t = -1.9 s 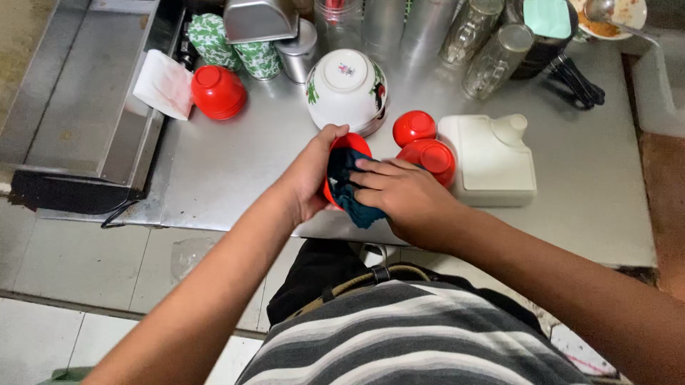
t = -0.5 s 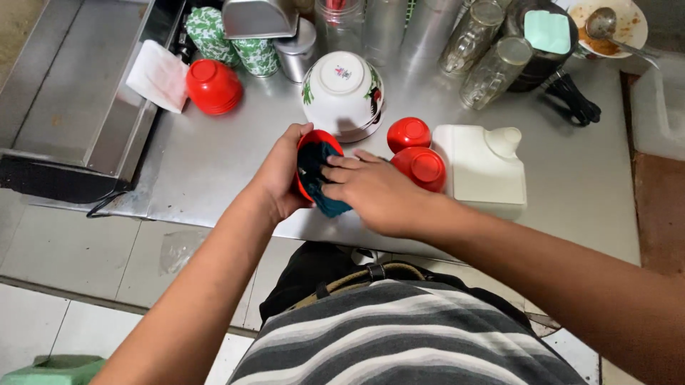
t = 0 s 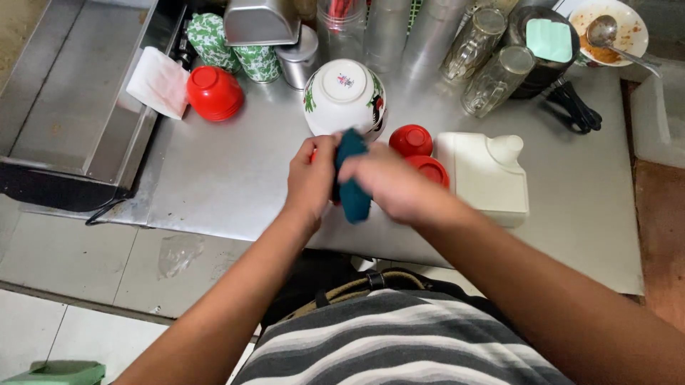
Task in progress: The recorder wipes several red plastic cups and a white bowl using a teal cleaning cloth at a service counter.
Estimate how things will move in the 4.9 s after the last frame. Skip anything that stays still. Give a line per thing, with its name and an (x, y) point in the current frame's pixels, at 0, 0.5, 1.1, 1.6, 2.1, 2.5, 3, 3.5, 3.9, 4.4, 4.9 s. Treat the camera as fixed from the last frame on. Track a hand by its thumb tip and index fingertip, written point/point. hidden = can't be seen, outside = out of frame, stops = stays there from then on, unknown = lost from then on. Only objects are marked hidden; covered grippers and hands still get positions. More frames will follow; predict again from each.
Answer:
red plastic bowl: (324, 169) (315, 173) (261, 177) (237, 182) (258, 167) (272, 154) (260, 169) (265, 162) (266, 161) (258, 157) (267, 153)
teal cleaning cloth: (352, 174) (336, 172) (265, 188) (240, 190) (282, 171) (294, 122) (239, 134) (271, 152) (264, 159) (213, 131) (212, 121)
left hand: (334, 135)/(341, 147) (308, 133)/(338, 145) (242, 136)/(281, 155) (221, 149)/(260, 162) (245, 140)/(271, 158) (255, 118)/(272, 146) (253, 113)/(274, 123) (257, 121)/(284, 132) (256, 118)/(280, 130) (258, 120)/(283, 122) (268, 119)/(283, 122)
right hand: (343, 174)/(334, 172) (329, 171)/(330, 163) (272, 223)/(262, 194) (266, 226)/(242, 195) (256, 170)/(267, 155) (275, 132)/(295, 126) (229, 140)/(242, 137) (277, 116)/(277, 130) (271, 123)/(273, 125) (197, 130)/(221, 115) (206, 130)/(218, 115)

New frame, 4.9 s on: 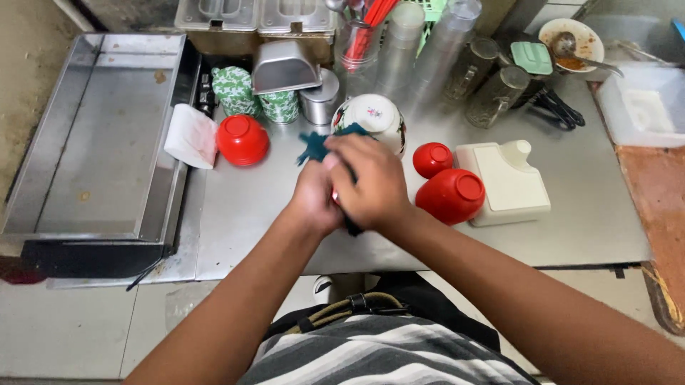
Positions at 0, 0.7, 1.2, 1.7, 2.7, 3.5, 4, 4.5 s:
red plastic bowl: (334, 179) (339, 174) (369, 174) (404, 175) hidden (413, 185) (390, 183) (389, 159)
teal cleaning cloth: (329, 152) (360, 157) (383, 155) (400, 137) (461, 130) (406, 144) (398, 139) (414, 165)
left hand: (333, 147)/(350, 148) (335, 140)/(357, 138) (343, 122)/(388, 129) (377, 113)/(411, 128) (386, 98)/(434, 106) (378, 136)/(409, 136) (370, 143)/(394, 146) (369, 139)/(393, 158)
right hand: (330, 160)/(328, 146) (360, 175)/(356, 141) (376, 147)/(394, 114) (413, 113)/(395, 128) (454, 131)/(465, 87) (404, 151)/(398, 130) (385, 152)/(403, 121) (406, 120)/(383, 128)

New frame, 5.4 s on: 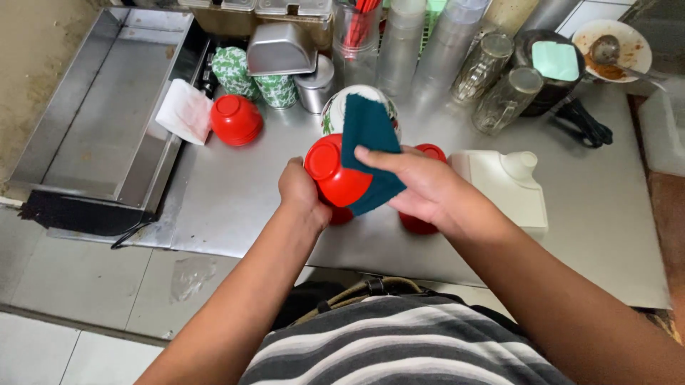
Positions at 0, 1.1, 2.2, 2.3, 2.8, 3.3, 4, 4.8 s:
red plastic bowl: (338, 170) (350, 170) (343, 209) (338, 203) (338, 208) (333, 190) (326, 203) (326, 203)
teal cleaning cloth: (371, 148) (384, 159) (374, 192) (371, 193) (381, 176) (428, 191) (363, 170) (244, 121)
red plastic bowl: (236, 119) (236, 119) (236, 119) (236, 119) (236, 119) (236, 119) (236, 119) (220, 105)
left hand: (302, 157)/(323, 152) (329, 130)/(352, 136) (326, 166)/(345, 174) (317, 170)/(345, 175) (314, 171)/(333, 174) (332, 180)/(313, 184) (279, 184)/(247, 175) (215, 125)/(215, 98)
right hand: (365, 146)/(346, 144) (381, 127)/(357, 135) (371, 173)/(350, 178) (364, 182)/(344, 180) (368, 178)/(381, 174) (458, 151)/(414, 161) (363, 160)/(351, 158) (239, 98)/(237, 114)

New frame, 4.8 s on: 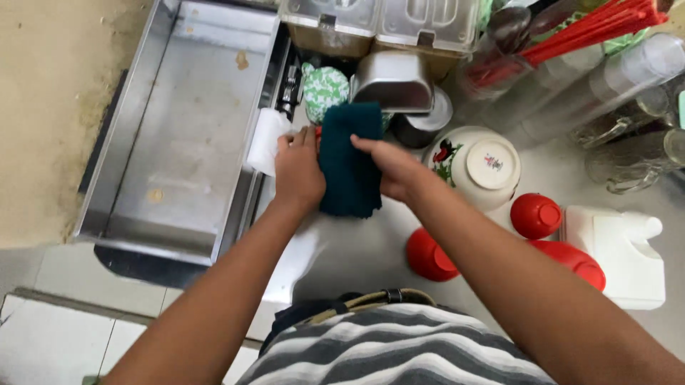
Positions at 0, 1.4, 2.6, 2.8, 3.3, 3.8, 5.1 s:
teal cleaning cloth: (350, 159) (554, 226) (616, 289) (647, 260) (623, 267) (605, 241) (646, 238)
red plastic bowl: (318, 135) (506, 271) (532, 280) (547, 273) (549, 276) (559, 276) (561, 262)
left hand: (311, 159)/(312, 126) (498, 219)/(543, 244) (534, 242)/(560, 241) (543, 230)/(577, 242) (550, 236)/(577, 236) (567, 241)/(578, 243) (561, 221)/(583, 231)
right hand: (351, 136)/(336, 144) (571, 238)/(519, 245) (648, 324)/(595, 276) (663, 283)/(602, 264) (651, 294)/(596, 266) (627, 241)/(584, 238) (673, 261)/(603, 241)

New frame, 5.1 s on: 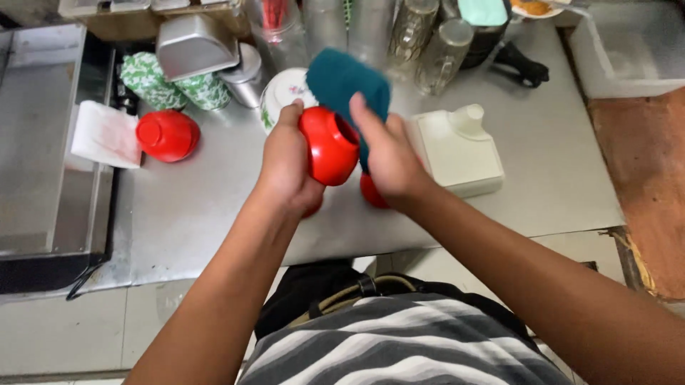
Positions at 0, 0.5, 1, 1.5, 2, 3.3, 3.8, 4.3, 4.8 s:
teal cleaning cloth: (349, 91) (338, 103) (277, 127) (228, 156) (241, 124) (244, 148) (252, 120) (263, 119) (227, 145)
red plastic bowl: (329, 145) (306, 147) (274, 148) (258, 176) (273, 176) (265, 176) (265, 165) (272, 165) (260, 186)
left hand: (296, 101)/(321, 107) (266, 103)/(302, 97) (233, 119)/(273, 116) (217, 120)/(280, 131) (235, 134)/(283, 150) (211, 116)/(267, 126) (223, 120)/(272, 137) (224, 121)/(273, 143) (192, 127)/(246, 130)
right hand: (361, 98)/(338, 111) (345, 97)/(334, 115) (269, 149)/(263, 139) (231, 188)/(227, 156) (233, 128)/(237, 116) (238, 155)/(240, 159) (244, 122)/(250, 129) (261, 126)/(271, 152) (226, 150)/(227, 121)

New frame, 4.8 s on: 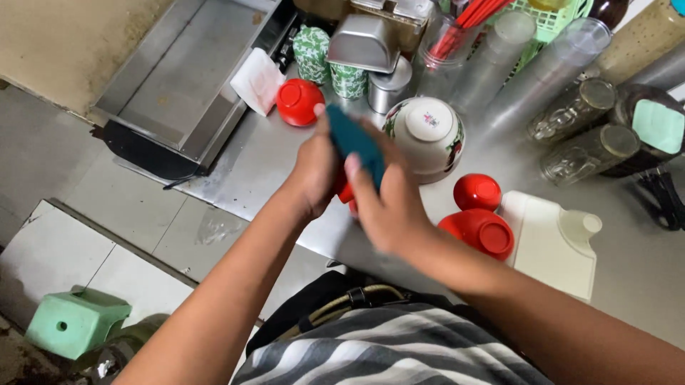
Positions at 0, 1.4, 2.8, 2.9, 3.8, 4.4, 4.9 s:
teal cleaning cloth: (355, 147) (351, 143) (385, 122) (396, 155) (359, 137) (374, 166) (314, 152)
red plastic bowl: (345, 184) (349, 192) (367, 166) (368, 167) (342, 148) (351, 146) hidden
left hand: (319, 109)/(358, 130) (320, 120)/(363, 143) (349, 114)/(390, 139) (342, 116)/(384, 139) (331, 114)/(343, 124) (325, 105)/(355, 118) (309, 128)/(350, 136)
right hand: (357, 152)/(363, 125) (347, 144)/(353, 137) (385, 123)/(383, 148) (410, 126)/(390, 142) (352, 130)/(354, 128) (386, 134)/(373, 133) (306, 158)/(317, 130)

